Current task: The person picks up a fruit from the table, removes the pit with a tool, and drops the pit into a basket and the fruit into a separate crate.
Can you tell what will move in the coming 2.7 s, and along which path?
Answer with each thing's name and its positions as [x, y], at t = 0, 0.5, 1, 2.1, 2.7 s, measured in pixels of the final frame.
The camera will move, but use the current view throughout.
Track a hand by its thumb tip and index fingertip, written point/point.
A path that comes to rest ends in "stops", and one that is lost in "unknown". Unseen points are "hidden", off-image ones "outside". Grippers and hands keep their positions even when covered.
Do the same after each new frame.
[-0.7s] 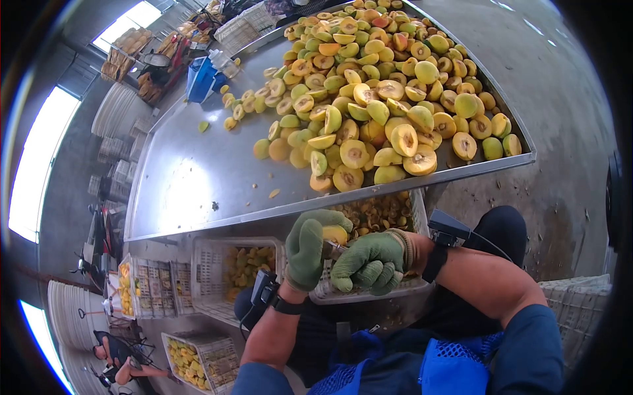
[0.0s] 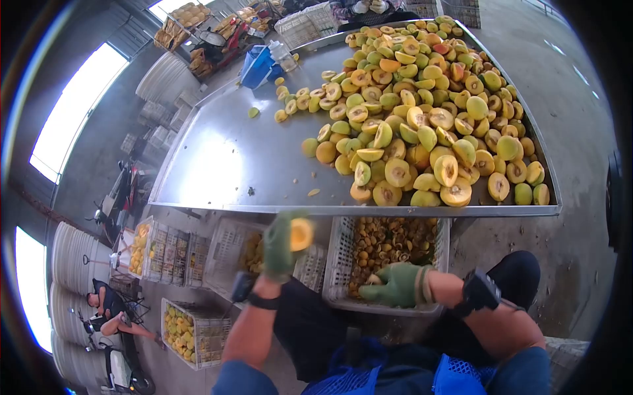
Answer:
orange-yellow peach half: [325, 152] [328, 146] [331, 172] [364, 203] [338, 212]
metal pitting tool: [374, 279] [380, 265] [375, 213] [370, 226] [367, 234]
left hand: [288, 220]/[303, 217] [331, 152]/[322, 137] [311, 160]/[335, 162] [344, 190]/[361, 186] [315, 195]/[347, 191]
right hand: [370, 303]/[374, 298] [378, 277]/[389, 272] [369, 226]/[374, 222] [360, 235]/[364, 246] [369, 245]/[369, 272]

